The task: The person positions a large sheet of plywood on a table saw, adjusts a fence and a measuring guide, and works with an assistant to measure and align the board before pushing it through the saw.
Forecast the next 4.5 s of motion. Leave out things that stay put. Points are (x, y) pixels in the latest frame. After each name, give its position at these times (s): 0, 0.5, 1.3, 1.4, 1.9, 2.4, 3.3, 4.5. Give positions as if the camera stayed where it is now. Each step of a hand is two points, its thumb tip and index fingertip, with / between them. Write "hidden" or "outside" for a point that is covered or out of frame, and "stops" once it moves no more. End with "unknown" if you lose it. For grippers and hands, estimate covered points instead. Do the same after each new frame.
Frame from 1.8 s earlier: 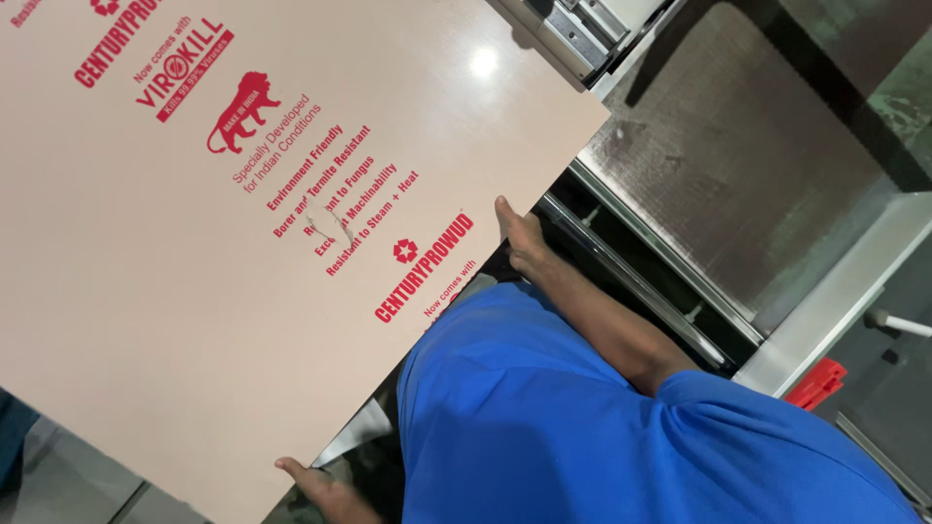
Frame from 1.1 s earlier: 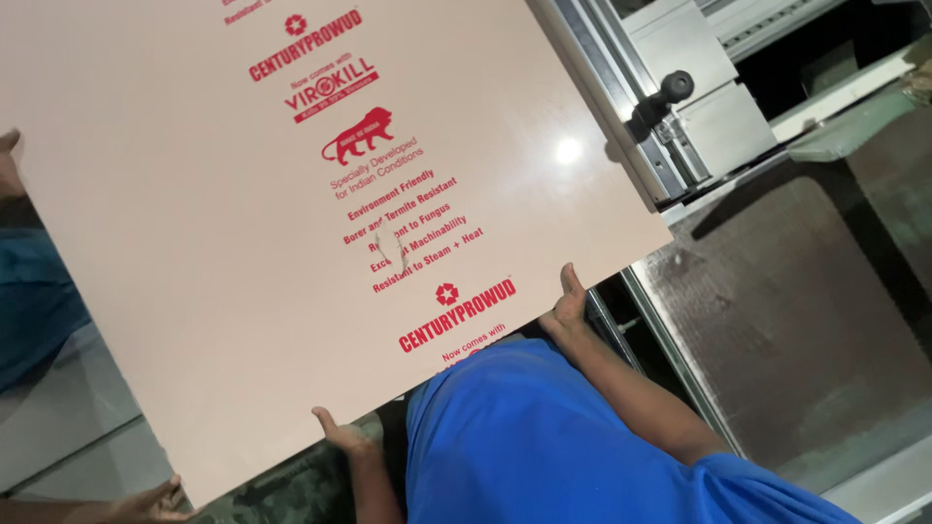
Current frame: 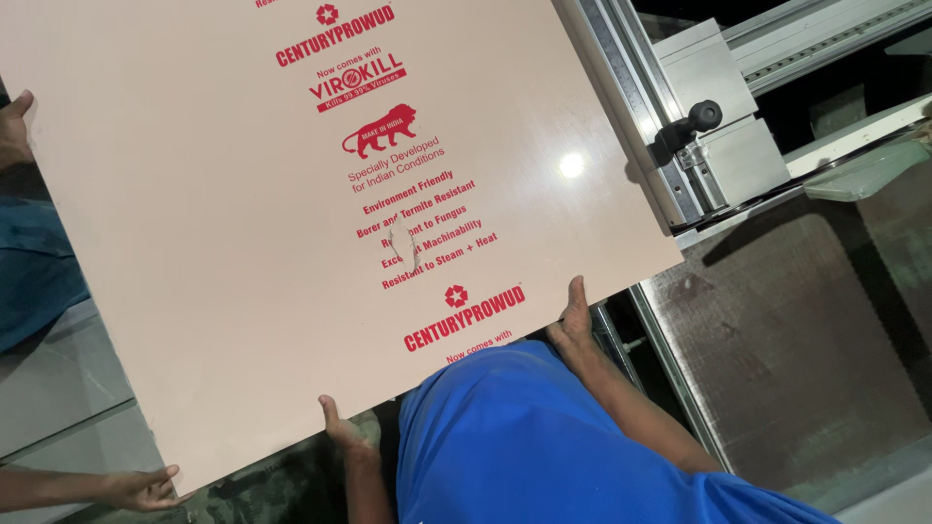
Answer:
large beige plywood sheet with red print: (313, 156) (312, 156) (314, 153) (314, 153) (315, 153) (317, 152) (342, 163) (319, 193)
white sheet of printed labels: (367, 428) (368, 427) (367, 428) (368, 428) (368, 428) (367, 429) (376, 410) (327, 454)
left hand: (322, 397)/(331, 380) (322, 397)/(333, 382) (321, 397)/(332, 383) (321, 398)/(331, 382) (321, 399)/(333, 382) (318, 398)/(334, 384) (322, 401)/(333, 388) (236, 322)/(280, 336)
right hand: (580, 276)/(557, 270) (582, 277)/(556, 270) (583, 277)/(556, 272) (584, 277)/(556, 274) (583, 277)/(555, 276) (583, 277)/(555, 275) (534, 304)/(529, 301) (459, 313)/(487, 275)

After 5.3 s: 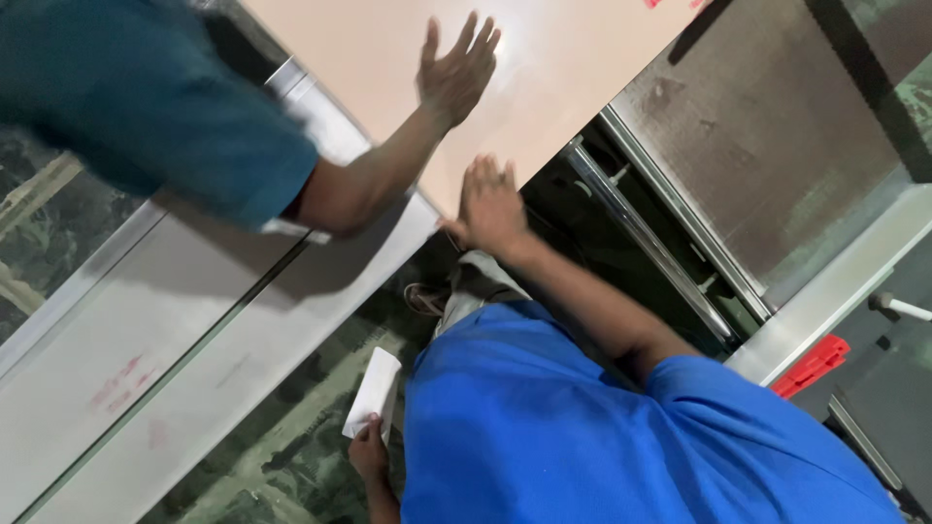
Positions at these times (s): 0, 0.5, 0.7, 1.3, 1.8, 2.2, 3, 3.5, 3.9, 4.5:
large beige plywood sheet with red print: (481, 36) (635, 16) outside stops
white sheet of printed labels: (374, 393) (375, 370) (367, 387) (386, 415) (405, 432) (413, 439) (367, 370) (400, 373) (384, 339) (399, 347)
blue tape measure: hidden hidden hidden hidden (78, 395) (142, 285) (273, 187) (545, 12) outside outside
long aluminium sliding saw table: (218, 327) (254, 292) (454, 88) stops
left hand: (372, 405)/(377, 414) (371, 390)/(377, 395) (372, 402)/(380, 410) (392, 428)/(401, 433) (410, 445)/(428, 448) (415, 448)/(428, 448) (371, 387)/(378, 394) (406, 382)/(408, 389) (384, 356)/(388, 365) (402, 358)/(410, 376)
right hand: (442, 220)/(474, 164) (548, 76)/(561, 67) (446, 258)/(441, 252) (326, 354)/(319, 343) (178, 364)/(166, 353) (189, 289)/(140, 292) (285, 201)/(265, 170) outside/(540, 3) outside (482, 52)/(463, 59)

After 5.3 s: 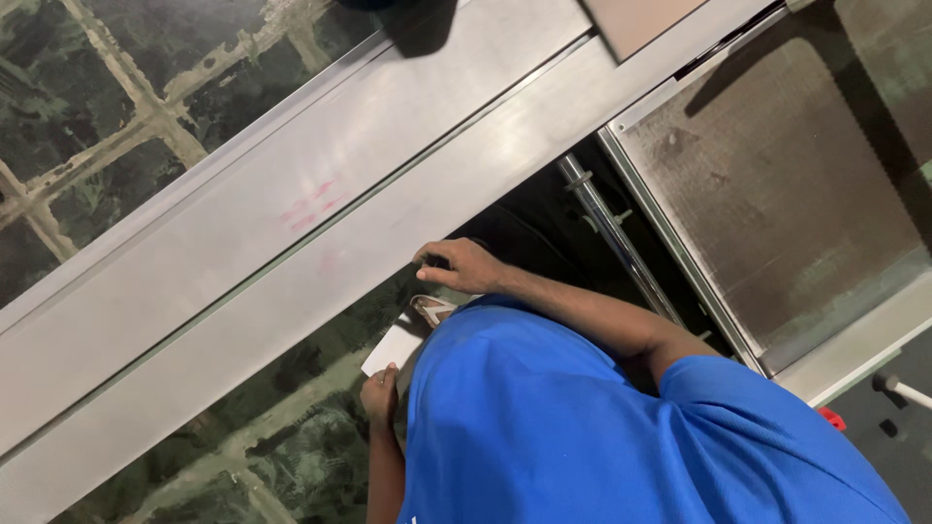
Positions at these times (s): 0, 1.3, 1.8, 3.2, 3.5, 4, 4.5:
left hand: (395, 357)/(393, 365) (396, 357)/(399, 369) (395, 355)/(398, 369) (411, 363)/(412, 376) stops
right hand: (418, 278)/(418, 263) (416, 286)/(411, 268) (418, 287)/(414, 269) (478, 288)/(474, 266) (477, 296)/(474, 273) (473, 302)/(469, 278) (468, 304)/(466, 281)

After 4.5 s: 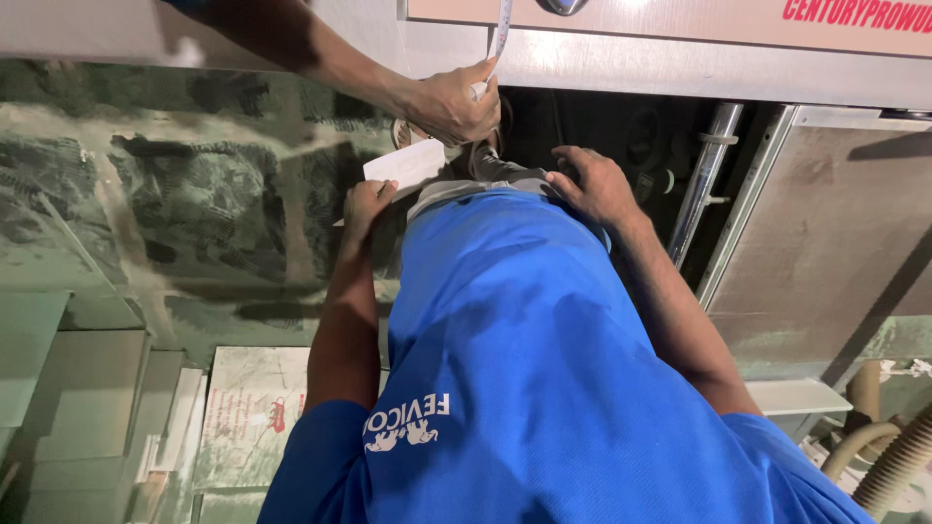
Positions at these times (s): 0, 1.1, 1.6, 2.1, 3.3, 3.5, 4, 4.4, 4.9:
white sheet of printed labels: (405, 167) (387, 168) (376, 179) (375, 164) (359, 142) (365, 178) (403, 433) (317, 506) outside
aluminium rip fence with grey base and red push stick: (794, 399) (794, 399) (794, 399) (794, 399) (794, 399) (794, 399) (439, 426) (426, 452) (407, 489)
left hand: (397, 182)/(385, 193) (380, 184)/(371, 191) (367, 193)/(358, 202) (372, 175)/(360, 190) (319, 145)/(308, 144) (318, 172)/(328, 171) (346, 397)/(369, 415) (331, 502)/(358, 501) (344, 514)/(385, 511)
right hand: (547, 177)/(557, 150) (518, 181)/(528, 155) (523, 175)/(536, 144) (669, 120)/(652, 95) (432, 273)/(456, 265) (376, 319)/(402, 310) (340, 482)/(377, 487) (301, 523)/(335, 520) outside

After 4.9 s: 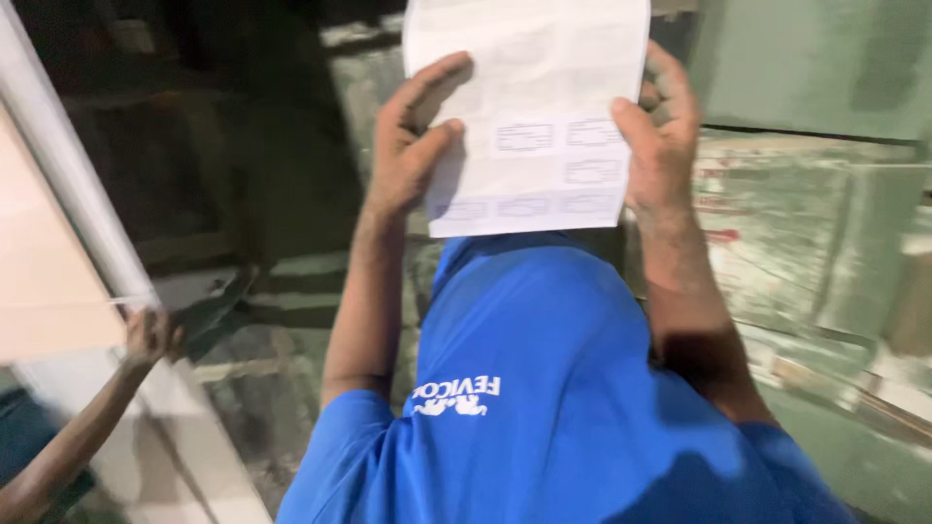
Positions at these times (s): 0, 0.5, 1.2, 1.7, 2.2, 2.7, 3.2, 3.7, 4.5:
white sheet of printed labels: (527, 102) outside outside outside outside outside outside outside outside
aluminium rip fence with grey base and red push stick: (458, 29) (460, 56) outside outside outside outside outside outside outside
left hand: (455, 135)/(458, 64) outside outside outside outside outside outside outside outside
right hand: (619, 108)/(631, 54) outside outside outside outside outside outside outside outside

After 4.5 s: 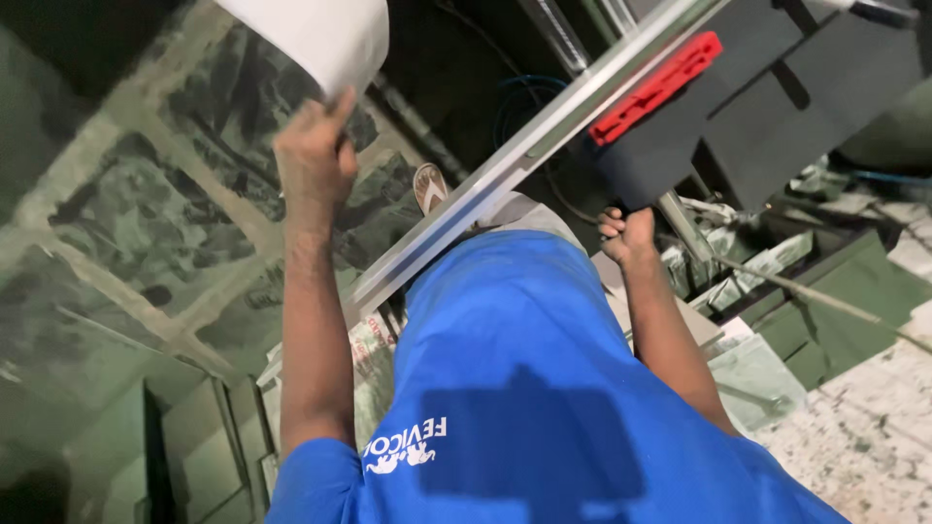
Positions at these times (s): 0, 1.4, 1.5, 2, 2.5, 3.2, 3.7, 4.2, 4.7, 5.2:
white sheet of printed labels: (320, 32) (448, 178) (447, 180) (442, 170) (433, 170) (422, 160) (422, 155) (424, 156) (428, 155) (433, 152)
aluminium rip fence with grey base and red push stick: (612, 95) (618, 141) (612, 147) (595, 160) (586, 153) (583, 142) (588, 135) (585, 140) (583, 148) (590, 128)
left hand: (344, 136)/(352, 95) (481, 245)/(468, 204) (475, 245)/(465, 205) (469, 224)/(458, 196) (453, 230)/(445, 196) (441, 221)/(438, 187) (440, 215)/(438, 184) (438, 214)/(435, 186) (440, 212)/(436, 184) (441, 207)/(436, 180)
right hand: (631, 189)/(620, 195) (632, 243)/(623, 247) (631, 251)/(619, 256) (629, 259)/(604, 271) (610, 252)/(598, 265) (616, 243)/(594, 248) (607, 234)/(598, 242) (607, 238)/(596, 243) (601, 245)/(594, 251) (612, 224)/(599, 228)

